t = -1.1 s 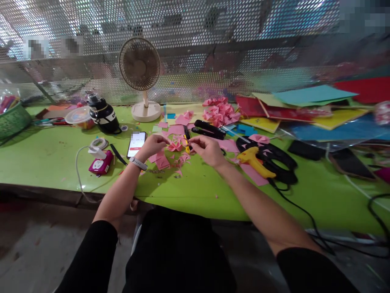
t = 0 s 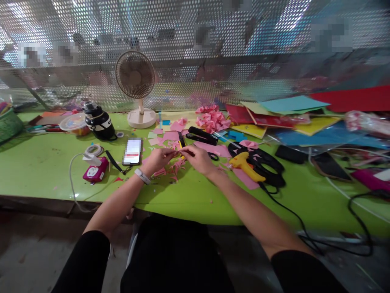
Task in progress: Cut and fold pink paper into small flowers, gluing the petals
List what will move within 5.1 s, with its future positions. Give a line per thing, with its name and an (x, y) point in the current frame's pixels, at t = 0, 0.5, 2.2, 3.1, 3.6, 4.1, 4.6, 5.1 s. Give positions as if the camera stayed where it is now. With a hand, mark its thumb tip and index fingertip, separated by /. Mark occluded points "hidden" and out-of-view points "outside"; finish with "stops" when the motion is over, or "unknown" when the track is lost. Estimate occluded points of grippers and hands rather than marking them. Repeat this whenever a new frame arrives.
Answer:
left hand: (178, 154)/(178, 157) (178, 152)/(177, 152) (177, 151)/(176, 153) (179, 151)/(180, 151) (180, 152)/(180, 154) (174, 147)/(175, 148) (174, 145)/(175, 147) (176, 147)/(178, 148)
right hand: (181, 153)/(179, 153) (195, 142)/(195, 143) (189, 141)/(194, 137) (182, 155)/(180, 157) (182, 155)/(179, 157) (173, 153)/(173, 153) (173, 147)/(179, 148) (178, 143)/(182, 143)

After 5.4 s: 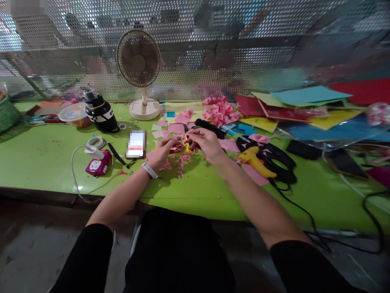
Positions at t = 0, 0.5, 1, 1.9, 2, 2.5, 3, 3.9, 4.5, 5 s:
right hand: (187, 134)/(189, 134) (185, 134)/(189, 135) (186, 134)/(190, 135) (185, 135)/(188, 136) (184, 135)/(188, 136) (180, 140)/(181, 143) (181, 142)/(180, 144) stops

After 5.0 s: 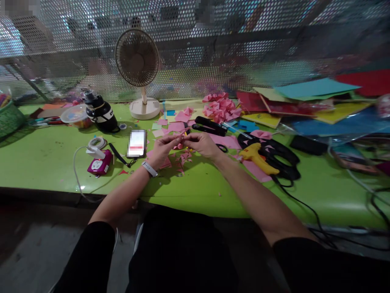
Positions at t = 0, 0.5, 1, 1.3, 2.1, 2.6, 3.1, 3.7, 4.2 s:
small pink paper strip: (183, 138) (180, 139) (180, 138) (180, 137) (180, 138) (180, 137) (181, 139) (173, 132) (181, 136)
left hand: (182, 140)/(181, 138) (180, 138)/(177, 141) (179, 139)/(177, 141) (180, 139)/(178, 138) (179, 139)/(178, 138) (180, 139)/(177, 138) (181, 139)/(179, 138) (174, 132)/(174, 137) (177, 135)/(176, 140)
right hand: (180, 144)/(178, 141) (178, 144)/(178, 142) (178, 145)/(175, 143) (178, 142)/(177, 142) (178, 143)/(175, 142) (177, 143)/(177, 142) (178, 144)/(176, 142) (188, 133)/(186, 128) (183, 140)/(180, 141)

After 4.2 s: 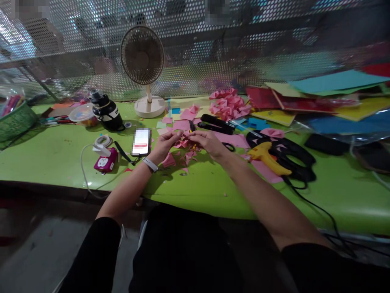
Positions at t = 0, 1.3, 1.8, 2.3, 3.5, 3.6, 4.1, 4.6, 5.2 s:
right hand: (187, 138)/(185, 140) (189, 135)/(188, 136) (187, 141)/(188, 128) (186, 139)/(185, 141) stops

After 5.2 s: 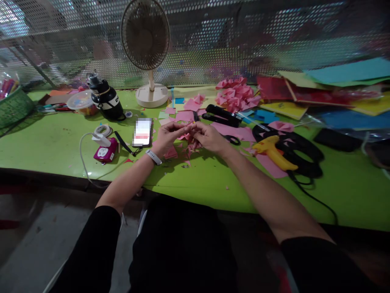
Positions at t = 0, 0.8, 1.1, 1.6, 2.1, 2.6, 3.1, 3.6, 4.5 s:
small pink paper strip: (193, 125) (191, 125) (191, 125) (190, 126) (202, 130) (226, 127) (237, 130) (224, 123) (194, 128)
left hand: (189, 130)/(185, 130) (189, 129)/(186, 129) (189, 129)/(187, 128) (189, 129)/(185, 129) (179, 118)/(174, 123) (187, 125)/(181, 127) (187, 126)/(182, 128) (187, 127)/(182, 129) (192, 133)/(188, 133)
right hand: (186, 132)/(186, 133) (187, 131)/(186, 133) (188, 130)/(186, 134) (186, 133)/(186, 133) (199, 133)/(202, 134) (227, 128)/(225, 129) (239, 131)/(239, 129) (225, 128)/(226, 124) (198, 132)/(195, 131)

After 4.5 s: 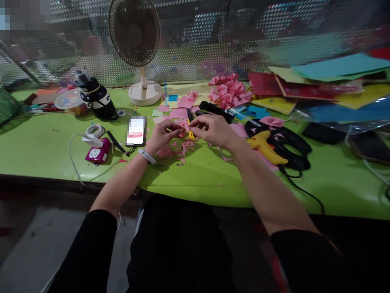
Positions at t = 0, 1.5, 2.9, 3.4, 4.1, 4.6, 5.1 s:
yellow hot glue gun: (265, 146) (265, 146) (265, 146) (262, 140) (304, 132) (232, 125) (212, 131)
folded pink paper bow: (181, 133) (179, 130) (187, 126) (186, 126) (186, 125) (183, 120) (182, 121)
small pink paper strip: (187, 126) (201, 149) (204, 127) hidden hidden hidden hidden
left hand: (185, 131)/(181, 131) (174, 132)/(173, 135) (186, 128)/(183, 132) (186, 130)/(183, 132) (186, 127)/(182, 130) (181, 125)/(177, 128) (182, 127)/(179, 129)
right hand: (192, 130)/(188, 129) (204, 152)/(198, 151) (207, 129)/(207, 128) (256, 151)/(268, 142) (282, 143)/(293, 136) (211, 135)/(214, 135) (199, 141)/(207, 141)

